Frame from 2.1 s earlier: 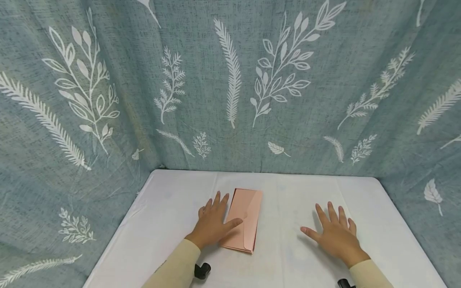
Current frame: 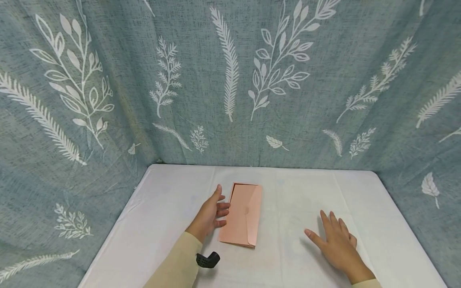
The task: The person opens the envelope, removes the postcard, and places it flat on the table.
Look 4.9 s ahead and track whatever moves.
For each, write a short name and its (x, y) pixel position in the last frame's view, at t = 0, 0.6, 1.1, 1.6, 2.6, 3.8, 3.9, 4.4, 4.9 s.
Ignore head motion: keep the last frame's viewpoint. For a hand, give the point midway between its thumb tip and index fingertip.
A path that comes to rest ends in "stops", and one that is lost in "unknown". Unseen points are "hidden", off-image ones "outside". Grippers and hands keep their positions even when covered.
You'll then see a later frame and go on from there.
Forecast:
pink envelope: (242, 214) (245, 215) (250, 216) (252, 216) (257, 217) (271, 251) stops
left hand: (215, 190) (220, 191) (224, 194) (227, 201) (235, 205) (248, 232) (248, 232) (247, 234) (264, 250)

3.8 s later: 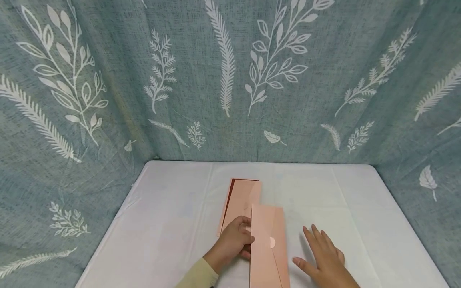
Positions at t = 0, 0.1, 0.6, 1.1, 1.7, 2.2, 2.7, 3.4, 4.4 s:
left hand: (246, 228) (246, 229) (245, 230) (262, 246) (260, 251) unknown
right hand: (287, 238) (287, 239) (284, 238) (279, 238) (267, 242) (261, 249) stops

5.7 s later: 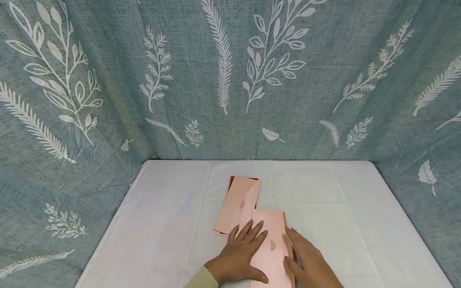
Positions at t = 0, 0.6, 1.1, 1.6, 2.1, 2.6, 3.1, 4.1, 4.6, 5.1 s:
right hand: (273, 238) (281, 239) (282, 244) (282, 243) (283, 244) (283, 244) (284, 243) stops

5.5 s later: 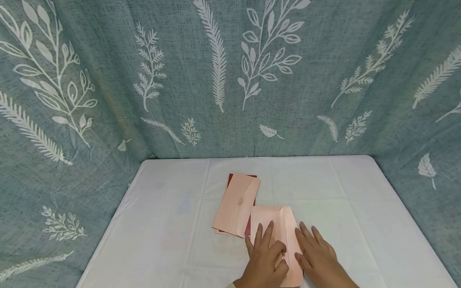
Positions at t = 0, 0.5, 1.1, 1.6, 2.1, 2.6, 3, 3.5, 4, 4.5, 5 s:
green postcard with white text: hidden hidden hidden hidden (281, 231) (282, 233) (283, 234) (285, 234) (287, 234) (288, 233) (291, 234)
right hand: (283, 238) (279, 238) (266, 247) (269, 243) (270, 244) (272, 243) (274, 242) (279, 241) (282, 239) (286, 239) (289, 239)

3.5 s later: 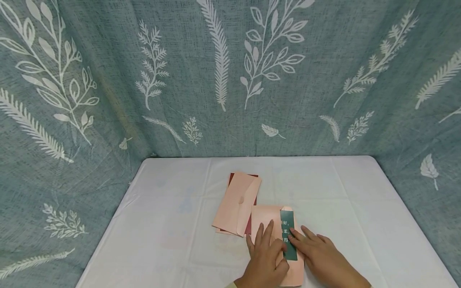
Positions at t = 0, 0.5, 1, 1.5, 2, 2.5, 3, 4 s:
right hand: (280, 242) (283, 239) (288, 239) (291, 239) (298, 226) (306, 216) (302, 219) (288, 225)

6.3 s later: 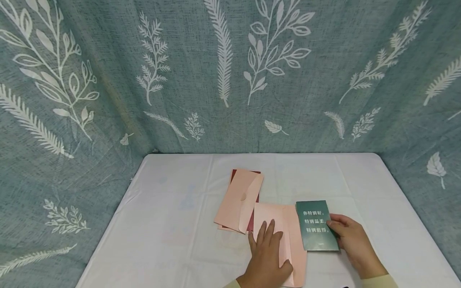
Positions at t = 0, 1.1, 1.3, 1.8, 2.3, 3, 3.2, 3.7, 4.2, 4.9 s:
green postcard with white text: (316, 225) (331, 216) (335, 215) stops
right hand: (316, 216) (331, 209) (334, 208) (337, 204) (345, 206) (307, 215) (290, 223) (282, 236) stops

